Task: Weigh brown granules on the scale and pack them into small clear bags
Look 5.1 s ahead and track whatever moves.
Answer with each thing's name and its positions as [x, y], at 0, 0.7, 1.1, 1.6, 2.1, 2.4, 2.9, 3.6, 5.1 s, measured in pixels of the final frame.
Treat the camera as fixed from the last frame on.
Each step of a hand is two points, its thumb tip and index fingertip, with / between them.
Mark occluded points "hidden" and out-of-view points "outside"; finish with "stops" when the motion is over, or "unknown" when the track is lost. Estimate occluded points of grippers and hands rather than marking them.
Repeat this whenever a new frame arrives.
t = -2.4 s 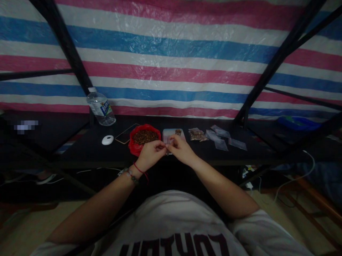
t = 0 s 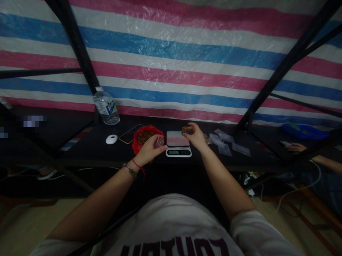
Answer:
small clear plastic bag: [159, 142] [158, 141] [159, 143] [164, 147] [165, 148] [166, 149] [168, 151] [161, 147] [132, 130]
small clear plastic scoop tray: [186, 130] [191, 135] [191, 135] [182, 138] [176, 143] [177, 145] [176, 147] [178, 141] [145, 135]
left hand: [167, 146]/[165, 138] [164, 146]/[163, 137] [166, 147]/[164, 139] [172, 153]/[167, 140] [173, 154]/[169, 141] [173, 154]/[170, 143] [175, 156]/[173, 148] [169, 150]/[166, 142] [137, 130]/[133, 124]
right hand: [184, 134]/[188, 124] [187, 139]/[190, 130] [186, 139]/[189, 132] [178, 144]/[179, 136] [174, 150]/[174, 139] [173, 152]/[174, 144] [174, 153]/[170, 143] [180, 145]/[178, 133] [144, 141]/[141, 135]

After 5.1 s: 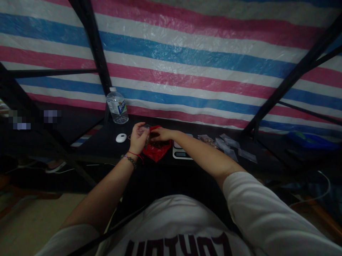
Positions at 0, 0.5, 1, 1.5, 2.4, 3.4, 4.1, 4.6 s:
small clear plastic bag: [143, 130] [143, 131] [143, 131] [145, 133] [146, 134] stops
right hand: [152, 141]/[150, 135] [155, 146]/[149, 138] [156, 145]/[150, 137] [156, 138]/[154, 140] [160, 147]/[154, 142] [159, 141]/[155, 140] [159, 142]/[156, 141] [160, 146]/[156, 144]

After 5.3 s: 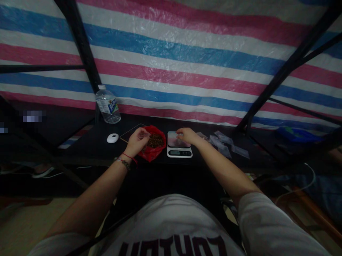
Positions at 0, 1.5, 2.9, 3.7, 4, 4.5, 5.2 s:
small clear plastic bag: [142, 135] [145, 137] [150, 150] stops
left hand: [150, 137]/[147, 135] [151, 138]/[152, 137] [154, 153]/[154, 154] [157, 148]/[157, 149] [157, 149]/[156, 150] stops
right hand: [178, 136]/[176, 131] [190, 157]/[188, 153] [162, 145]/[157, 147] [152, 144]/[149, 144] [155, 140]/[152, 141] [177, 137]/[174, 135] [157, 139]/[152, 138]

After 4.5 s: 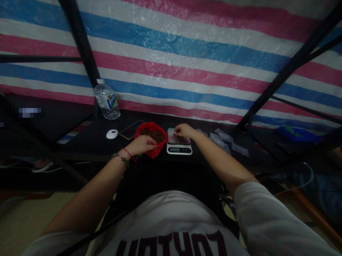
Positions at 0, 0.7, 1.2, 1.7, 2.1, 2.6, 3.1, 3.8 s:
right hand: [177, 134]/[174, 133] [157, 135]/[152, 135] [152, 143]/[148, 141] [154, 139]/[151, 139] [154, 138]/[151, 138] [173, 134]/[167, 132] [189, 153]/[188, 149] [189, 154]/[187, 151]

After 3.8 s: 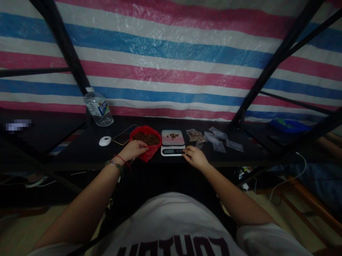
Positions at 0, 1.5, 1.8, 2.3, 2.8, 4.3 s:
small clear plastic bag: [143, 146] [144, 137] [154, 134] [168, 137] [173, 134] [175, 132]
small clear plastic scoop tray: hidden [200, 144] [195, 139] [181, 131] [178, 133] [182, 132]
left hand: [150, 148]/[148, 150] [151, 137]/[150, 134] [158, 137]/[159, 129] [172, 140]/[168, 136] [174, 137]/[174, 136] [174, 133]/[175, 133]
right hand: [183, 155]/[182, 152] [198, 145]/[199, 140] [193, 143]/[194, 136] [184, 135]/[177, 127] [179, 136]/[174, 130] [180, 135]/[179, 128]

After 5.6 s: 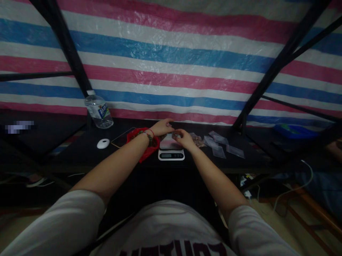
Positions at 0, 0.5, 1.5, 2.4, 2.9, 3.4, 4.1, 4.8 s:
small clear plastic bag: [169, 126] [144, 140] [135, 153] [138, 151] stops
small clear plastic scoop tray: [176, 135] [176, 139] [142, 145] [144, 140] [145, 144] [146, 141] [172, 141] [172, 141]
left hand: [174, 130]/[175, 123] [152, 143]/[150, 131] [136, 157]/[143, 156] [141, 153]/[145, 152] [142, 153]/[145, 151] stops
right hand: [173, 138]/[174, 132] [174, 140]/[176, 134] [144, 152]/[138, 147] [147, 143]/[142, 144] [147, 148]/[143, 148] [146, 145]/[143, 145] [174, 136]/[170, 135] [175, 138]/[170, 137]

